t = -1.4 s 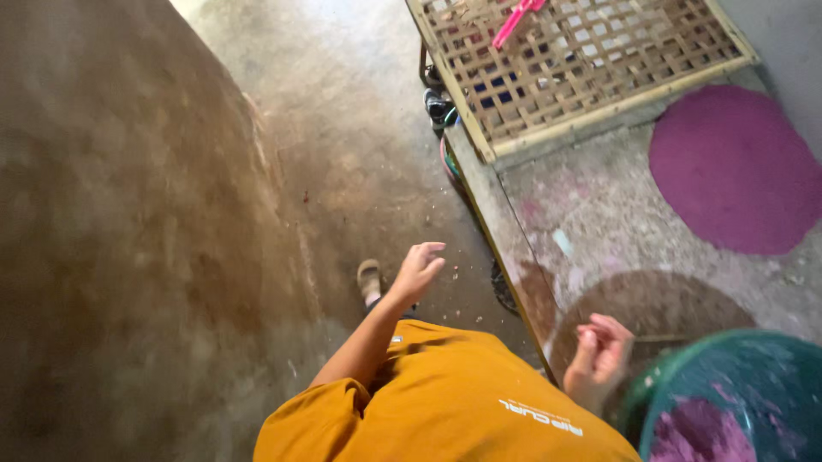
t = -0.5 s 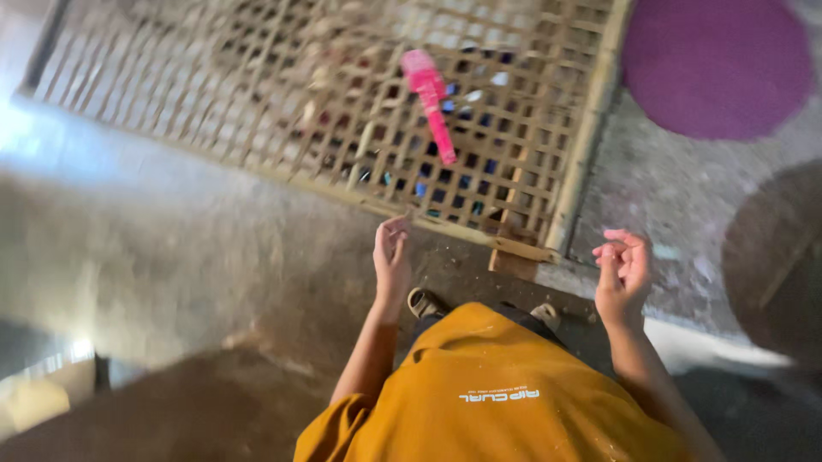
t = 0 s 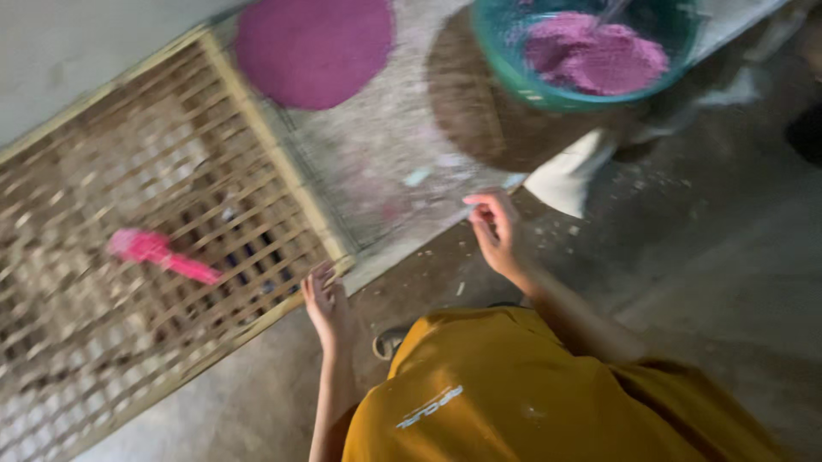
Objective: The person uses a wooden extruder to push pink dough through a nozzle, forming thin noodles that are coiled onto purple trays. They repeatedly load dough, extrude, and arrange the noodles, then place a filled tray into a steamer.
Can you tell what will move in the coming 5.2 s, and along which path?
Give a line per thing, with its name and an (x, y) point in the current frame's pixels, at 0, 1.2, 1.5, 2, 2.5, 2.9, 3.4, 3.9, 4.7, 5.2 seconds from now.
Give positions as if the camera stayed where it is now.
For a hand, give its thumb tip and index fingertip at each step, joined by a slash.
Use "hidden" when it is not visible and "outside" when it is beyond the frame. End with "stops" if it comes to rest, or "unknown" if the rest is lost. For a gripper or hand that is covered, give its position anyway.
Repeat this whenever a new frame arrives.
left hand: (338, 282)/(332, 265) (702, 57)/(703, 32) (678, 50)/(654, 27) (679, 39)/(657, 15) (665, 36)/(650, 11) (666, 21)/(652, 4) outside outside outside outside
right hand: (476, 213)/(470, 201) (731, 107)/(724, 107) (690, 68)/(687, 73) (655, 20)/(651, 28) outside outside outside outside outside outside

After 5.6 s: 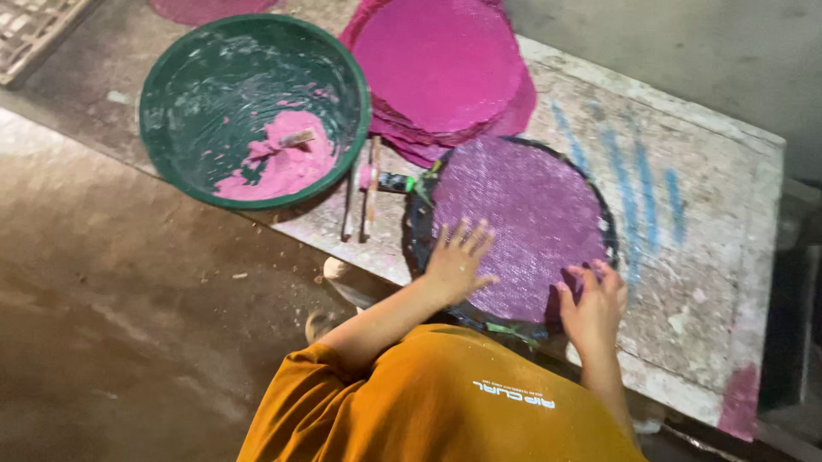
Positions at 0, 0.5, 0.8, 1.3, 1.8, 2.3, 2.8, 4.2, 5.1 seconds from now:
wooden dough extruder: (365, 184) (366, 187) (387, 192) (473, 205) (489, 211) (483, 202) (494, 194) (219, 189) (149, 115)
flat wooden spatula: (297, 139) (297, 139) (297, 139) (297, 139) (297, 139) (297, 139) (297, 139) (297, 139) (300, 164)
left hand: (496, 278)/(490, 231) (333, 240)/(333, 233) (335, 240)/(337, 227) (425, 139)/(460, 131) (418, 136)/(436, 161) (422, 134)/(436, 157) (434, 132)/(457, 150) (234, 212)/(260, 190) (195, 120)/(163, 88)
right hand: (559, 284)/(573, 263) (360, 234)/(407, 182) (390, 227)/(433, 196) (530, 275)/(497, 261) (537, 239)/(546, 284) (528, 232)/(535, 267) (540, 222)/(548, 254) (338, 196)/(347, 199) (321, 151)/(317, 144)

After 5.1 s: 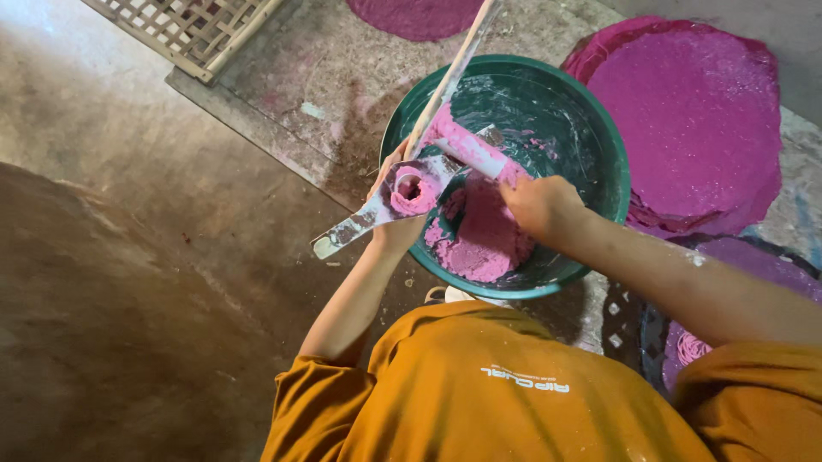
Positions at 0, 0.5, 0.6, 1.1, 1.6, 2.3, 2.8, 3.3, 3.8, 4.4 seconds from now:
wooden dough extruder: (417, 184) (424, 180) (418, 173) (492, 187) (461, 146) (479, 160) (477, 175) (473, 178) (465, 145) (396, 129)
flat wooden spatula: (514, 229) (507, 237) (517, 237) (514, 196) (515, 175) (568, 189) (554, 192) (540, 189) (512, 166) (501, 216)
left hand: (435, 176)/(414, 140) (437, 176)/(422, 140) (432, 171)/(416, 133) (490, 213)/(499, 170) (457, 158)/(435, 108) (469, 155)/(462, 106) (477, 201)/(486, 149) (484, 195)/(482, 143) (461, 155)/(452, 120) (417, 141)/(379, 104)
right hand: (521, 205)/(513, 193) (524, 246)/(500, 237) (531, 243)/(508, 235) (544, 207)/(533, 193) (538, 204)/(521, 168) (577, 194)/(565, 177) (614, 216)/(592, 200) (603, 211)/(586, 197) (528, 203)/(519, 167) (540, 248)/(525, 228)

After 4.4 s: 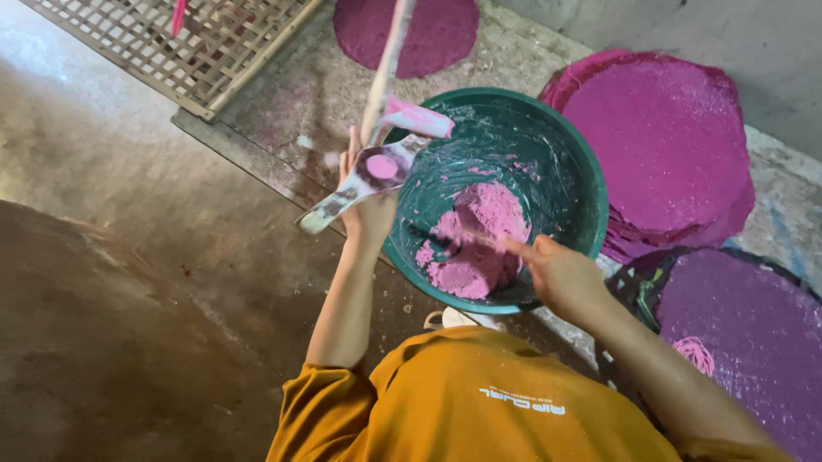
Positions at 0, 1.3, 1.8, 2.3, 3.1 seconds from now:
black woven round tray: (726, 353) (726, 353) (726, 353) (726, 353) (709, 361)
wooden dough extruder: (383, 160) (385, 203) (667, 314) (769, 409) (818, 396)
flat wooden spatula: (485, 240) (507, 277) stops
left hand: (403, 171)/(366, 139) (404, 196)/(385, 177) (630, 344)/(649, 311) (749, 427)/(745, 394) (648, 289)/(639, 246)
right hand: (527, 270)/(511, 251) (475, 213)/(460, 206) outside outside outside/(780, 428)

